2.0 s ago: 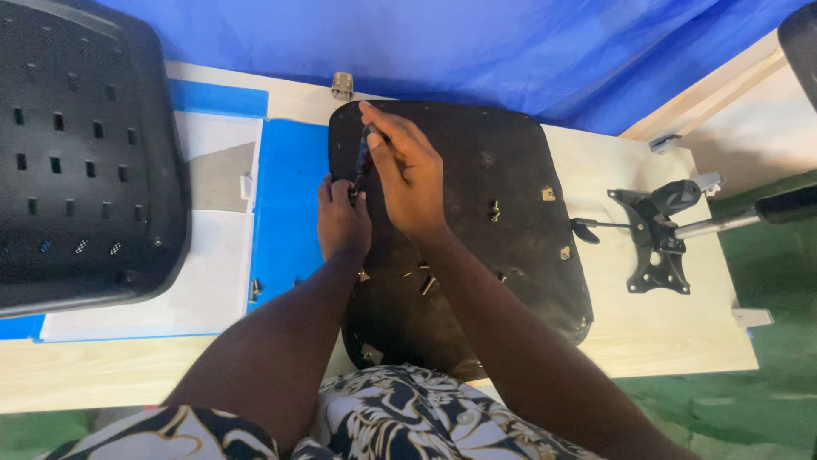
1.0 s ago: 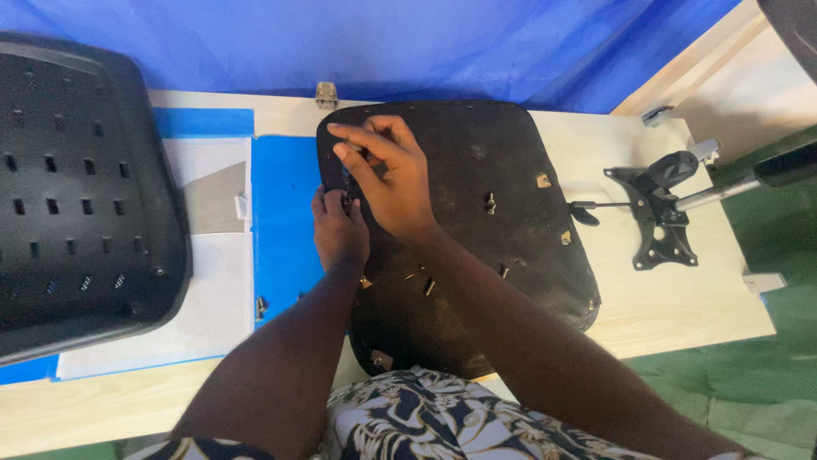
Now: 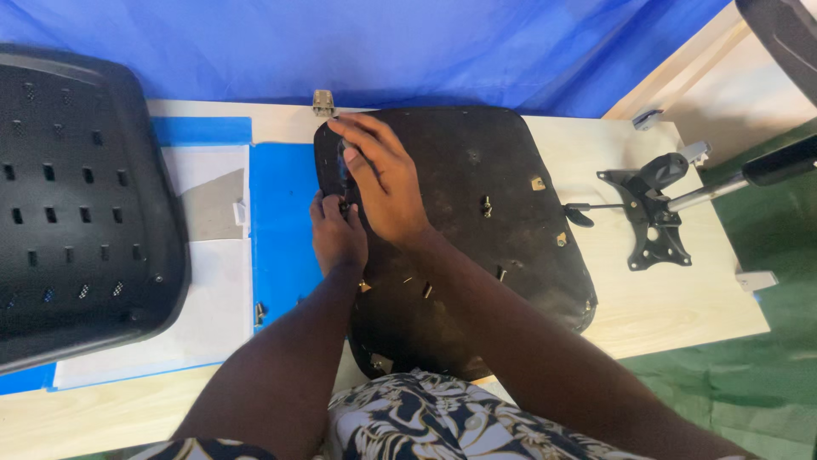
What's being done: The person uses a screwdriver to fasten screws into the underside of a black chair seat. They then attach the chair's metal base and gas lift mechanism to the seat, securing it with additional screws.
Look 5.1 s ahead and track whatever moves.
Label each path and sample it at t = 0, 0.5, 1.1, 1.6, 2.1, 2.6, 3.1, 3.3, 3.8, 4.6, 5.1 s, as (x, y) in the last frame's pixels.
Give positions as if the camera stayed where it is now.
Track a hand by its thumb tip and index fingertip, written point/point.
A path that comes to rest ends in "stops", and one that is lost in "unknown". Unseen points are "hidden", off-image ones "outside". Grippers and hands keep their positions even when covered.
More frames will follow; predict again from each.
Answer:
right hand: (350, 152)/(335, 126) (349, 153)/(338, 120) (334, 157)/(327, 131) (341, 156)/(329, 126) (342, 153)/(331, 127) (339, 162)/(333, 131) (343, 158)/(334, 128) (336, 163)/(329, 136) (330, 164)/(323, 135) (347, 156)/(342, 129) (346, 158)/(340, 128)

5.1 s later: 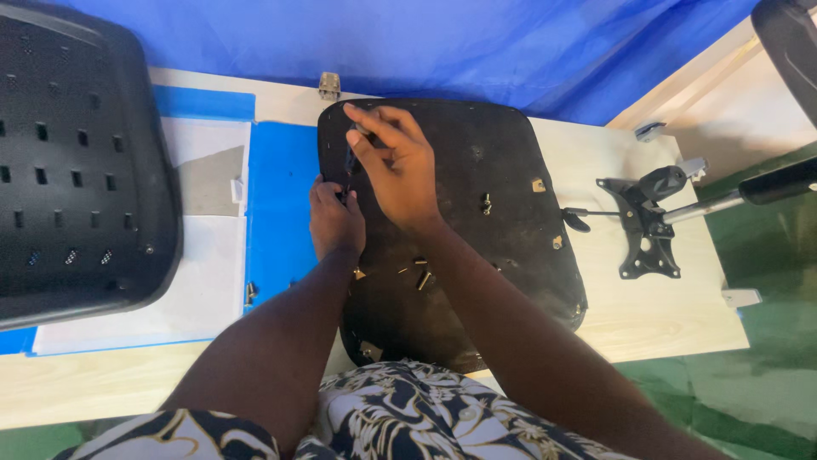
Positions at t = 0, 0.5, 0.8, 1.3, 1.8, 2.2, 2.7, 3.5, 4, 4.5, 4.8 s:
black-handled screwdriver: (351, 156) (349, 153) (351, 156) (349, 154) (351, 157) (348, 156) (348, 157) (350, 156) (355, 157) (360, 174) (365, 173)
right hand: (355, 138)/(351, 107) (354, 134)/(347, 107) (355, 132)/(351, 104) (361, 133)/(354, 106) (358, 135)/(350, 109) (354, 138)/(347, 111) (352, 139)/(349, 114) (354, 131)/(349, 105) (352, 136)/(357, 111) (363, 176)/(372, 161) (370, 161)/(385, 147)

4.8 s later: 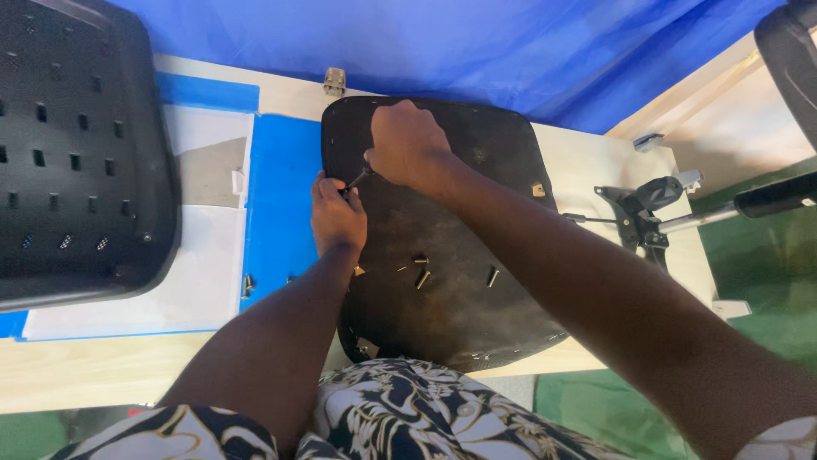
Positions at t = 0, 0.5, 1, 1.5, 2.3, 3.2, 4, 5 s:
black-handled screwdriver: (366, 170) (370, 178) (373, 177) (370, 178) (381, 184) (433, 238) (443, 232) (621, 202)
left hand: (353, 190)/(338, 183) (353, 192)/(339, 185) (361, 195)/(342, 185) (363, 194)/(342, 184) (358, 186)/(347, 183) (325, 184)/(325, 179) (276, 257)/(263, 251) (449, 220)/(442, 203)
right hand: (372, 158)/(388, 143) (381, 186)/(388, 164) (375, 180)/(398, 178) (388, 187)/(390, 176) (377, 183)/(395, 195) (424, 264)/(441, 267) (432, 261)/(443, 260) (583, 200)/(597, 215)

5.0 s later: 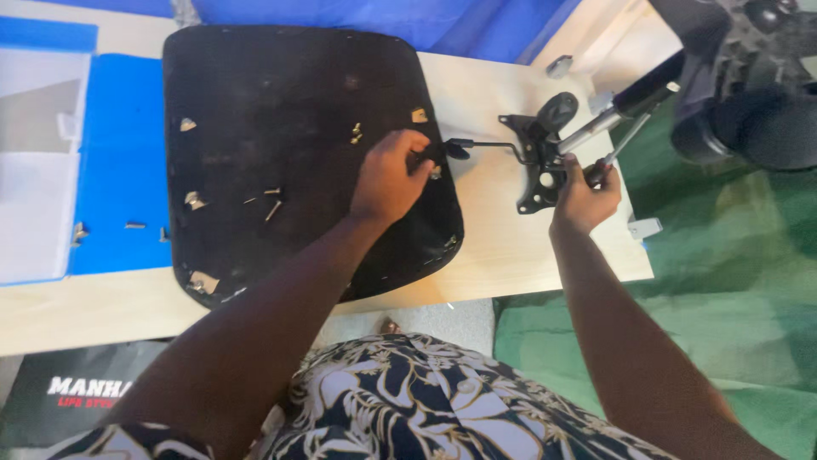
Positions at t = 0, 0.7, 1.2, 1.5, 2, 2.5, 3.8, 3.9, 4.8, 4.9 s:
black-handled screwdriver: (609, 160) (530, 131) (474, 111) (463, 88) (455, 66) (434, 24) (439, 73) (425, 89) (400, 116) (403, 118)
wheeled chair base with gas lift and mounting plate: (619, 109) (478, 104) (458, 90) (437, 70) (428, 33) outside outside outside outside outside
left hand: (429, 164)/(423, 143) (468, 153)/(468, 122) (440, 162)/(436, 138) (443, 124)/(436, 101) (461, 32)/(449, 21) outside outside outside outside outside
right hand: (570, 154)/(582, 172) (476, 129)/(483, 116) (454, 117)/(431, 107) (438, 108)/(428, 97) (426, 64)/(422, 68) (405, 28)/(405, 26) (411, 99)/(415, 80) (410, 127)/(409, 100) (396, 138)/(405, 133) (400, 139)/(410, 132)

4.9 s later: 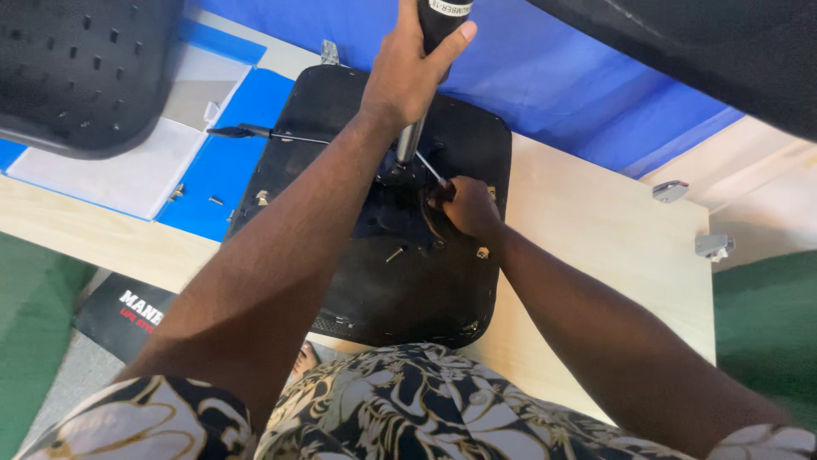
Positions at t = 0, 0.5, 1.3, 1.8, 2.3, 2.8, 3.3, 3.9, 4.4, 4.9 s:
black-handled screwdriver: (442, 183) (481, 180) (447, 206) (454, 213) (456, 209) (459, 209) (458, 209) (461, 213) (470, 219) (486, 223)
wheeled chair base with gas lift and mounting plate: (428, 77) (434, 84) (455, 102) (445, 113) (456, 115) (461, 116) (460, 116) (465, 119) (471, 115) (477, 110)
left hand: (468, 35)/(435, 11) (471, 52)/(434, 8) (487, 88)/(444, 29) (434, 143)/(429, 114) (380, 230)/(372, 216) (375, 227)/(364, 220) (354, 222)/(359, 210) (368, 228)/(364, 213) (369, 215)/(369, 211) (360, 218)/(372, 213)
right hand: (436, 201)/(446, 195) (458, 199)/(472, 191) (424, 226)/(438, 221) (438, 225)/(450, 226) (437, 220)/(457, 231) (439, 220)/(456, 233) (441, 221)/(456, 234) (440, 221)/(458, 234) (453, 230)/(459, 238) (474, 240)/(468, 235)

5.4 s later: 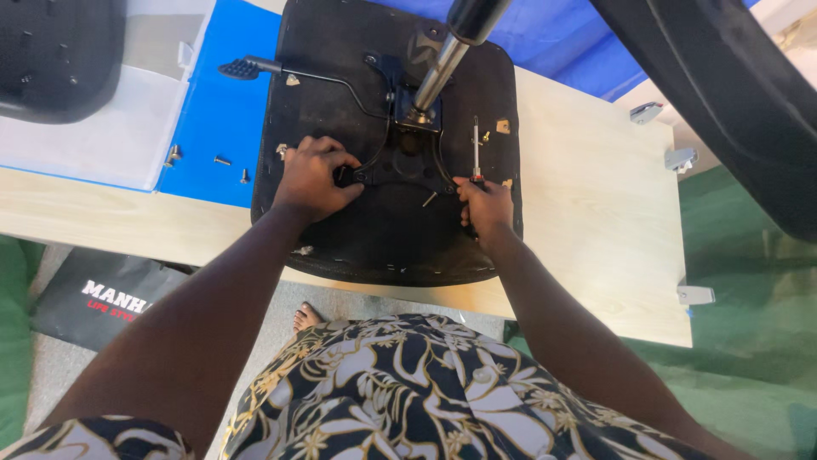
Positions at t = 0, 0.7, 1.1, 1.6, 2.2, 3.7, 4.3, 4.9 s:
black-handled screwdriver: (476, 171) (470, 180) (452, 181) (422, 183) (422, 182) (415, 156) (413, 145) (400, 146)
small metal screw: hidden hidden hidden (364, 167) (363, 179) (358, 184) (364, 178) (355, 176)
left hand: (356, 191)/(353, 169) (349, 183)/(347, 157) (343, 177)/(346, 156) (367, 171)/(372, 150) (365, 180)/(367, 169) (355, 187)/(349, 162) (360, 181)/(360, 159) (355, 182)/(351, 159)
right hand: (463, 191)/(456, 183) (444, 192)/(452, 196) (427, 198)/(445, 207) (410, 202)/(417, 199) (406, 202)/(413, 201) (414, 155)/(432, 114) (406, 142)/(419, 102) (402, 134)/(417, 102)

